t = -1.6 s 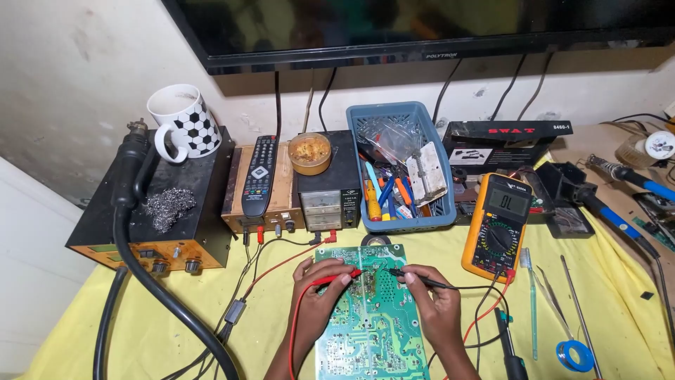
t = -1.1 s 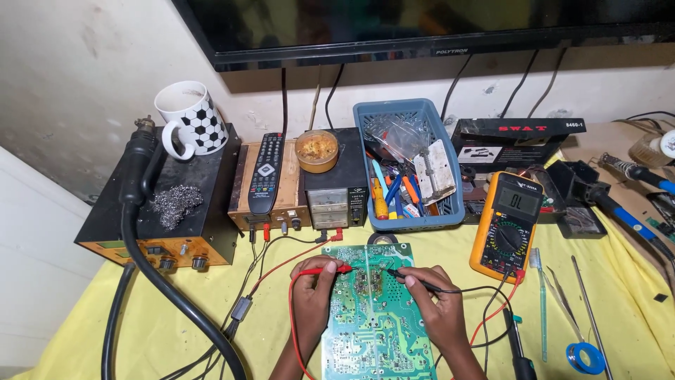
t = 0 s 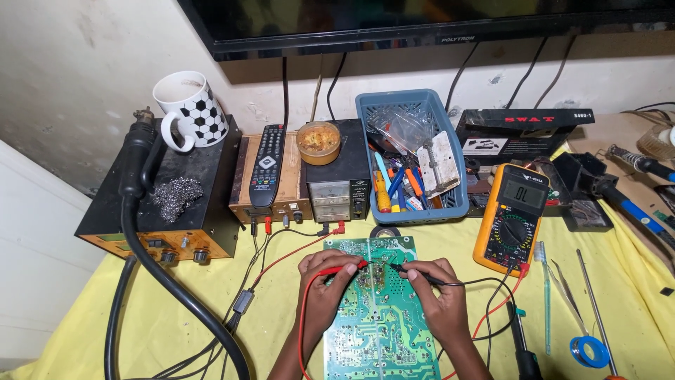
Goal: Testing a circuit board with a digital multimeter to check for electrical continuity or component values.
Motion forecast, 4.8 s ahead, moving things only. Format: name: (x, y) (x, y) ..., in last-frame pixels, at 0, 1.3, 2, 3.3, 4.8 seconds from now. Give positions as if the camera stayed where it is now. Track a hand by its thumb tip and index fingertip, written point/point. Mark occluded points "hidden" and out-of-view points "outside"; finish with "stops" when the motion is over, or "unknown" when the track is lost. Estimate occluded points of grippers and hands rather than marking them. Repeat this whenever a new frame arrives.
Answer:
black multimeter probe: (419, 273) (412, 288) (412, 286) (411, 287) (407, 294)
right hand: (412, 272)/(403, 266) (404, 284)/(393, 279) (402, 283)/(393, 276) (403, 283)/(393, 275) (399, 291)/(389, 286)

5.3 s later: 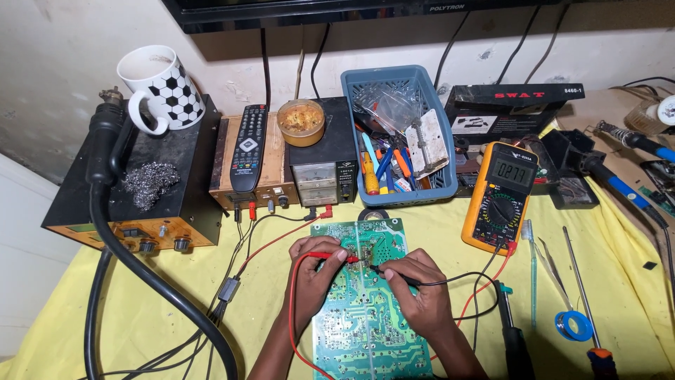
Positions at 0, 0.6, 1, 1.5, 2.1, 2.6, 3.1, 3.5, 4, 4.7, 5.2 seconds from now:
red multimeter probe: (334, 256) (334, 257) (322, 253) stops
black multimeter probe: (395, 275) (396, 276) (391, 277) (380, 287) (380, 286) (379, 285) (379, 286) (378, 279) stops
left hand: (344, 254)/(349, 254) (344, 254)/(348, 256) (324, 245)/(338, 253) (327, 244)/(337, 256) (327, 245)/(338, 256) (327, 245)/(337, 258) (326, 244)/(336, 257) (324, 242)/(338, 248) (329, 243)/(341, 250) stops
right hand: (388, 272)/(379, 267) (388, 271)/(379, 267) (385, 275)/(376, 267) (368, 285)/(361, 275) (368, 284)/(361, 273) (367, 284)/(360, 274) (367, 284)/(360, 274) (367, 282)/(362, 263) stops

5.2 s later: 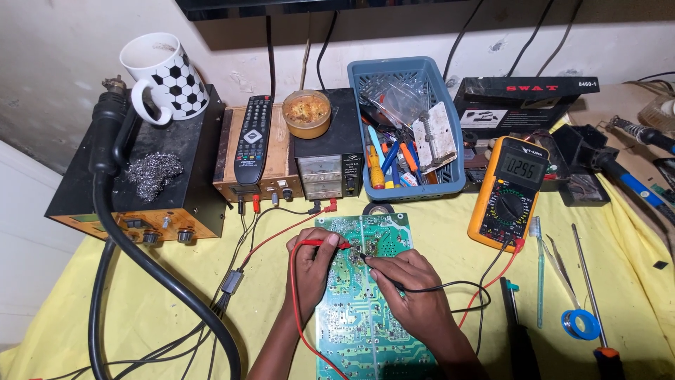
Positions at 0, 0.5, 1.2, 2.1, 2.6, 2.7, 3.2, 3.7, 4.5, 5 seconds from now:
red multimeter probe: (327, 244) (328, 243) (328, 244) (328, 244) (328, 244) (328, 245) (327, 244) (328, 245) (319, 241) (312, 245)
black multimeter probe: (383, 272) (383, 272) (384, 272) (384, 273) (383, 273) (384, 272) (384, 272) (383, 272) (419, 259) (443, 248)
left hand: (335, 237)/(346, 245) (335, 237)/(345, 245) (335, 237)/(345, 244) (335, 237)/(345, 245) (334, 237)/(345, 244) (334, 237)/(345, 245) (334, 236)/(346, 244) (334, 236)/(345, 244) (318, 234)/(333, 237) (281, 232)/(314, 238)
right hand: (372, 274)/(367, 257) (374, 274)/(367, 257) (374, 273)/(367, 256) (374, 274)/(367, 257) (375, 274)/(368, 256) (375, 274)/(368, 257) (376, 274)/(368, 257) (376, 274)/(368, 257) (407, 260)/(404, 240) (448, 249)/(430, 232)

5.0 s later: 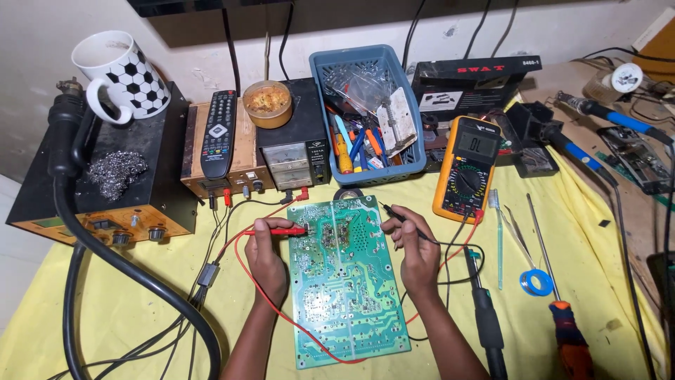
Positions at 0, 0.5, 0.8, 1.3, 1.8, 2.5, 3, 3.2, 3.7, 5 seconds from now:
red multimeter probe: (283, 231) (255, 248) (260, 323) (263, 332) (268, 330) (269, 325) (289, 334) (292, 330) (293, 326) (289, 364)
black multimeter probe: (406, 223) (403, 221) (429, 282) (433, 300) stops
left hand: (251, 220)/(285, 225) (253, 243)/(266, 226) (270, 322)/(277, 296) (275, 328)/(283, 306) (280, 328)/(285, 303) (274, 328)/(276, 300) (260, 327)/(277, 305) (267, 324)/(280, 306) (277, 323)/(286, 308) (271, 371)/(278, 355)
right hand: (409, 223)/(394, 210) (403, 221)/(389, 204) (432, 287)/(417, 257) (441, 307)/(424, 281) (428, 309)/(422, 281) stops

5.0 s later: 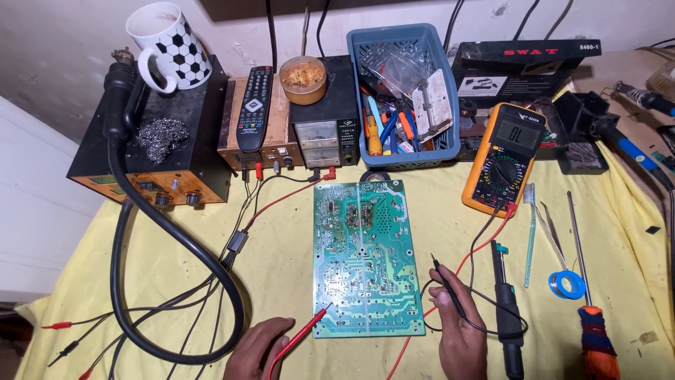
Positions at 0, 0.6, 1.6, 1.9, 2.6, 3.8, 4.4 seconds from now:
red multimeter probe: (303, 334) (305, 330) (303, 327) (297, 326) (297, 323) (312, 227) (302, 231)
black multimeter probe: (449, 288) (447, 288) (447, 287) (447, 288) (447, 287) (451, 287) (451, 219)
left hand: (285, 338)/(293, 324) (286, 333)/(293, 325) (286, 341)/(289, 325) (292, 341)/(294, 323) (289, 338)/(295, 323) (306, 228)/(319, 217) (300, 232)/(302, 225)
right hand: (444, 294)/(440, 269) (441, 292)/(438, 269) (442, 293)/(438, 268) (441, 292)/(438, 267) (442, 292)/(438, 266) (447, 293)/(443, 267) (459, 204)/(440, 220)

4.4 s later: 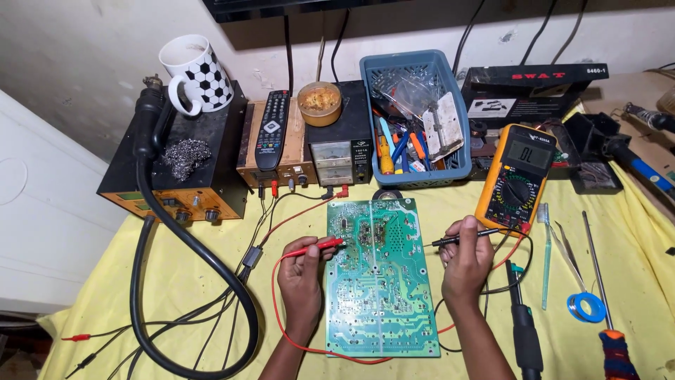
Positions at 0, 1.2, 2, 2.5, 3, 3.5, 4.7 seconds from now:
red multimeter probe: (316, 247) (321, 243) (320, 243) (345, 252) (361, 260) (359, 260) (348, 259)
black multimeter probe: (465, 236) (442, 253) (436, 248) (445, 237) (444, 237) (443, 238) (439, 250)
left hand: (315, 247)/(317, 241) (314, 242)/(330, 231) (314, 242)/(330, 238) (348, 255)/(350, 244) (364, 265)/(369, 252) (362, 262)/(369, 253) (344, 254)/(356, 256)
right hand: (473, 221)/(454, 237) (464, 223)/(435, 251) (459, 221)/(425, 245) (454, 219)/(436, 236) (452, 218)/(433, 239) (449, 218)/(433, 240) (443, 232)/(429, 254)

